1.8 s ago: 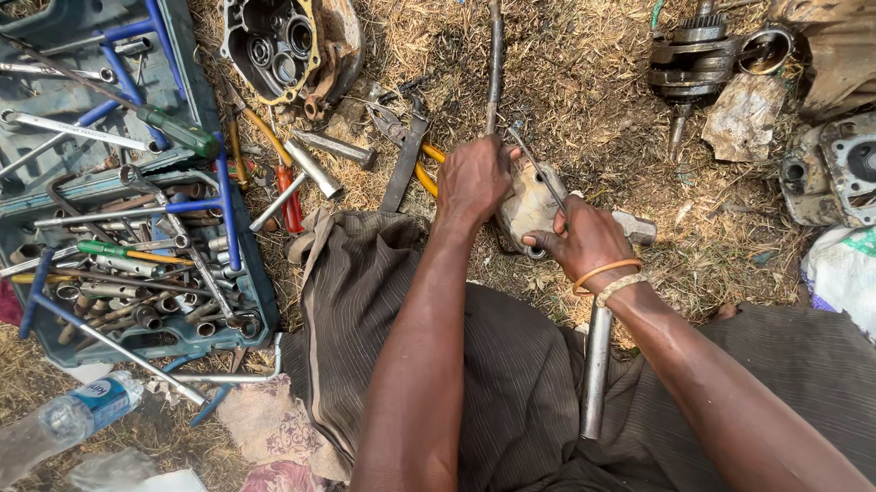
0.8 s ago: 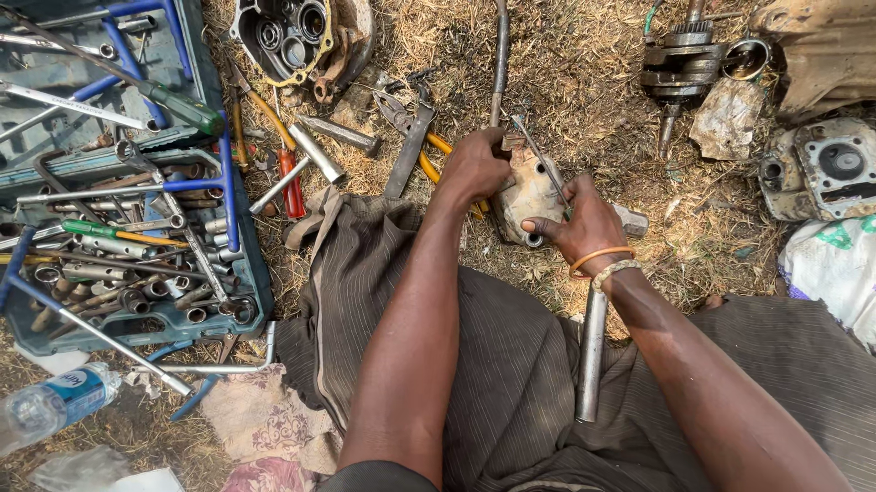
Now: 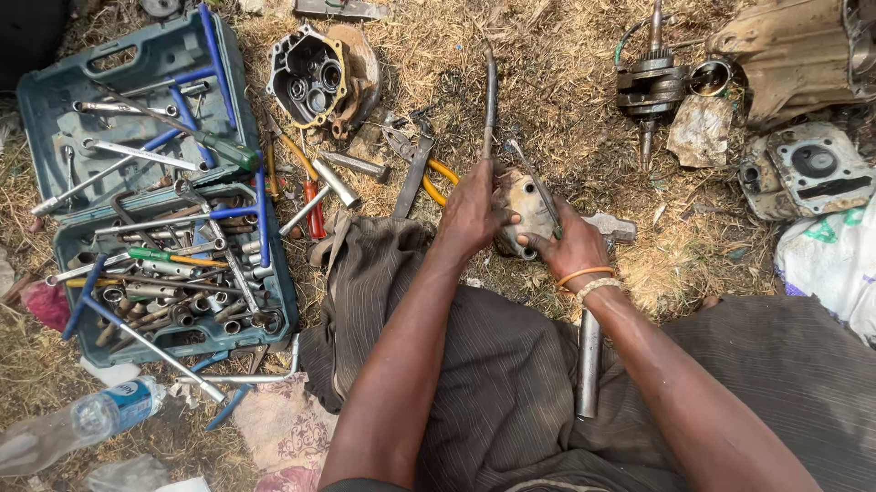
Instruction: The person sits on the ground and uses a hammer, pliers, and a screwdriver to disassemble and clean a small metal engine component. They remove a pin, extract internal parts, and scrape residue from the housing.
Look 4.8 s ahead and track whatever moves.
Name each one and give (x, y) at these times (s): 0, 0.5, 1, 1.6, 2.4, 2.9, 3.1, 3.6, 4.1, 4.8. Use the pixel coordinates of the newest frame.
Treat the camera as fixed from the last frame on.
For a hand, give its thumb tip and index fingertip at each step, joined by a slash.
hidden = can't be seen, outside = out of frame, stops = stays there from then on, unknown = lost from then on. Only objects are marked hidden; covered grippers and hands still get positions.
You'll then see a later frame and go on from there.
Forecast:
small metal engine cover: (524, 213) (521, 226) (536, 215) (538, 224) (552, 225) (551, 228) (545, 213) (541, 210) (523, 199) (523, 199)
bent metal pipe with black hose: (491, 102) (478, 128) (592, 114) (571, 125) (586, 146) (569, 147) (555, 141) (545, 129) (472, 153) (472, 153)
green-handled screwdriver: (539, 189) (646, 268) stops
steel hammer: (590, 325) (590, 325) (638, 271) (614, 296) (665, 283) (661, 288) (564, 296) (588, 349) (554, 335) (554, 335)
left hand: (512, 207)/(500, 171) (476, 208)/(472, 210) (519, 203)/(519, 196) (524, 211)/(518, 208) (539, 208)/(532, 203) (533, 203)/(525, 196) (523, 195)/(513, 188) (510, 177)/(510, 172) (416, 164)/(414, 170) (294, 248)/(274, 247)
right hand: (522, 241)/(556, 196) (575, 316)/(602, 311) (617, 295)/(619, 287) (606, 334)/(631, 296) (639, 341)/(682, 298) (646, 343)/(684, 301) (573, 330)/(597, 290) (587, 364)/(599, 346) (614, 339)/(619, 312) (598, 304)/(609, 290)

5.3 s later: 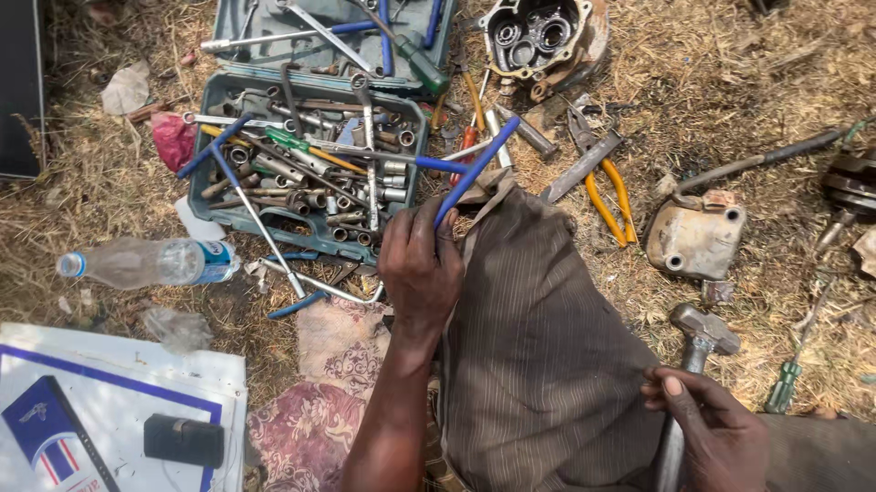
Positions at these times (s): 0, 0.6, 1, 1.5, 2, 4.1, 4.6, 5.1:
small metal engine cover: (695, 236) (712, 245) (691, 251) (685, 255) (704, 251) (649, 195) (664, 205) (625, 188)
bent metal pipe with black hose: (760, 159) (813, 152) (783, 153) (778, 157) (783, 151) (791, 161) (792, 151) (869, 142)
blue T-handle socket wrench: (418, 160) outside outside outside outside outside outside outside
left hand: (449, 217)/(437, 199) (758, 241)/(739, 180) (699, 257)/(727, 189) (690, 254)/(716, 191) (736, 292)/(722, 187) (688, 165)/(663, 185) (687, 131)/(670, 133) (790, 182)/(796, 161)
right hand: (674, 384)/(663, 371) outside outside outside outside outside outside outside

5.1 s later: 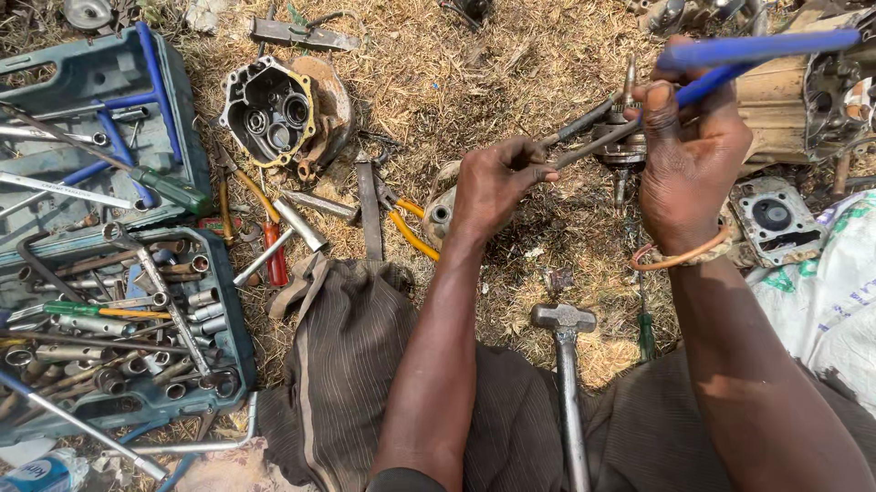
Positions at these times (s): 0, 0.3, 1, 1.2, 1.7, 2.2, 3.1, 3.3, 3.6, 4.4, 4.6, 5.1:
small metal engine cover: (443, 212) (447, 208) (468, 212) (467, 212) (459, 237) (467, 239) (460, 238) (461, 239) (466, 236) (468, 241) (466, 239) (837, 317)
bent metal pipe with black hose: (575, 127) (573, 130) (550, 140) (553, 140) (567, 159) (572, 155) (570, 154) (568, 158) (572, 154) (578, 150) (575, 151) outside
blue T-handle socket wrench: (677, 98) (645, 89) (655, 100) (668, 94) (645, 149) (681, 160) (697, 161) (756, 163) (757, 299) (768, 319) (767, 317) (838, 297)
left hand: (551, 169)/(549, 148) (549, 178)/(555, 166) (516, 219)/(509, 192) (518, 213)/(501, 196) (523, 244)/(523, 227) (521, 253)/(524, 230) (520, 246)/(516, 232) (522, 236)/(517, 226) (526, 224)/(522, 221) (524, 215)/(507, 213) (523, 217)/(508, 220) outside
right hand: (647, 86)/(666, 51) (636, 95)/(660, 37) (620, 89)/(665, 36) (649, 102)/(689, 37) (634, 160)/(674, 126) (657, 159)/(701, 119) (714, 143)/(707, 115) (855, 147)/(829, 126) (811, 307)/(795, 278) (824, 316)/(801, 294) (821, 313)/(800, 295) (827, 310)/(795, 278)

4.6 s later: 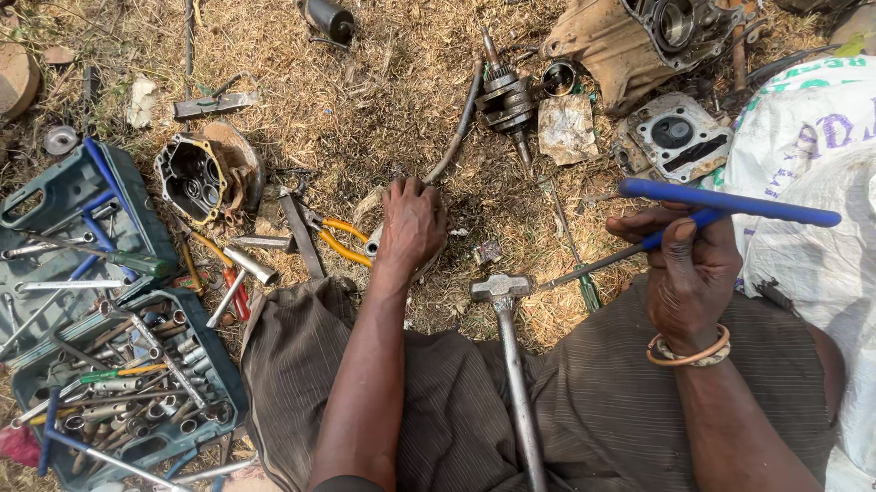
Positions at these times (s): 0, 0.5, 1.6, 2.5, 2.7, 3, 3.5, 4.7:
small metal engine cover: (383, 238) (493, 242) (425, 244) (445, 256) (449, 252) (441, 237) (441, 229) (441, 229)
bent metal pipe with black hose: (460, 130) (549, 130) (455, 134) (505, 201) (506, 200) (500, 190) stops
blue T-handle socket wrench: (654, 241) (717, 203) (505, 373) (496, 386) (496, 386) (496, 386) (497, 377) (197, 393)
left hand: (442, 203)/(433, 208) (789, 224)/(768, 158) (431, 197)/(414, 193) (474, 213)/(467, 209) (473, 212)/(467, 213) (468, 249)/(445, 215) (507, 437)/(481, 420) (236, 408)/(226, 403)
right hand: (680, 226)/(667, 212) (687, 221)/(658, 197) (499, 441)/(479, 430) (767, 285)/(772, 271) (778, 322)/(791, 318) (622, 323)/(631, 307) (492, 424)/(494, 398) (358, 266)/(358, 216)

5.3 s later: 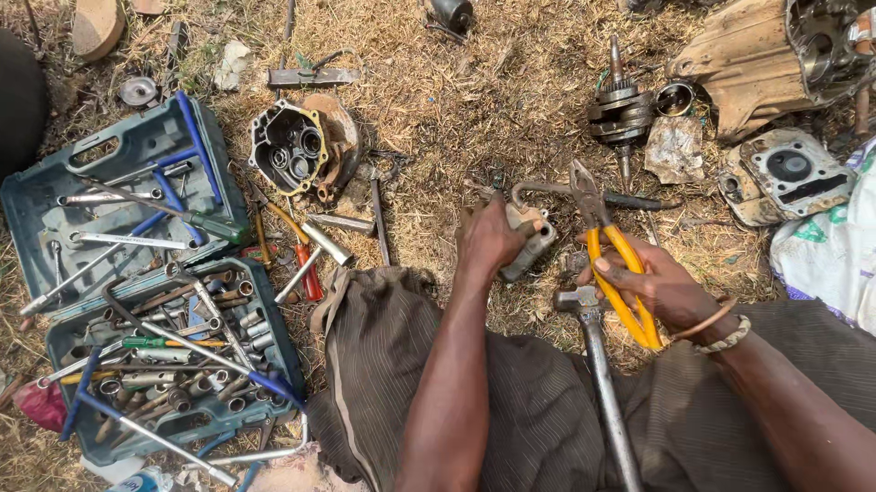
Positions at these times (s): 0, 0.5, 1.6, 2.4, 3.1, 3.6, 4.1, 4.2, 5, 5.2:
small metal engine cover: (526, 238) (538, 244) (548, 246) (516, 242) (516, 242) (516, 242) (521, 237) (511, 239) (547, 221) (563, 221)
bent metal pipe with black hose: (602, 197) (602, 197) (661, 275) (620, 276) (543, 113) outside hidden hidden hidden hidden
yellow-handled pliers: (609, 253) (621, 263) (623, 290) (698, 320) (686, 311) (694, 296) (698, 299) (697, 300) (647, 291) (647, 291)
thin rubber gasket: hidden hidden hidden hidden hidden hidden hidden hidden (555, 222) (574, 223)
left hand: (540, 227)/(500, 194) (541, 265)/(535, 207) (541, 273)/(530, 205) (615, 292)/(636, 272) (562, 162)/(548, 165) outside (534, 253)/(502, 184) (523, 286)/(495, 200) (483, 211)/(528, 195) (506, 213)/(539, 206)
right hand: (595, 265)/(582, 244) (627, 282)/(616, 242) (620, 295)/(608, 315) (683, 330)/(623, 326) (652, 307)/(622, 280) (649, 290)/(636, 263) (654, 291)/(646, 278) (657, 288)/(653, 276) (672, 290)/(679, 264) (637, 311)/(658, 277)

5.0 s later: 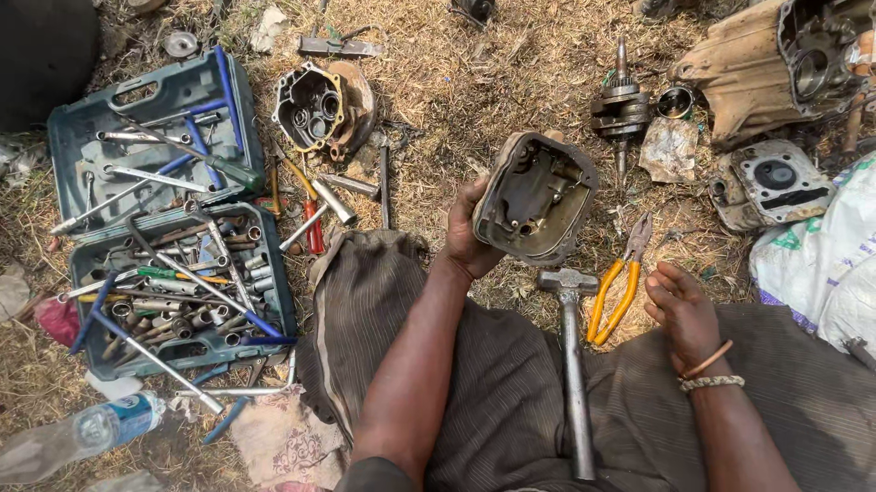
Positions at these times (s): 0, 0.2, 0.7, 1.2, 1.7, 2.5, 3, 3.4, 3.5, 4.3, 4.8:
small metal engine cover: (535, 198) (552, 202) (546, 194) (551, 203) (561, 212) (545, 210) (536, 208) stops
yellow-handled pliers: (621, 277) (621, 277) (621, 277) (621, 277) (621, 277) (621, 277) (617, 279) (597, 298) (591, 303) (588, 299) (587, 296)
thin rubber gasket: (542, 200) (562, 205) (669, 195) hidden hidden hidden hidden hidden hidden hidden hidden
dark striped rag: (309, 366) (309, 366) (309, 366) (309, 366) (309, 366) (309, 366) (309, 366) (335, 353) (331, 349) (416, 281) (280, 381)
left hand: (476, 181)/(521, 173) (498, 187)/(532, 186) (505, 181)/(522, 184) (503, 181)/(540, 187) (526, 196)/(547, 201) (529, 192)/(502, 200) (311, 277)/(300, 271) (335, 378)/(320, 372) (315, 386)/(315, 383) (457, 325)/(427, 281) (252, 382)/(245, 368)
right hand: (651, 283)/(662, 262) (606, 288)/(629, 258) (707, 232)/(718, 221) unknown

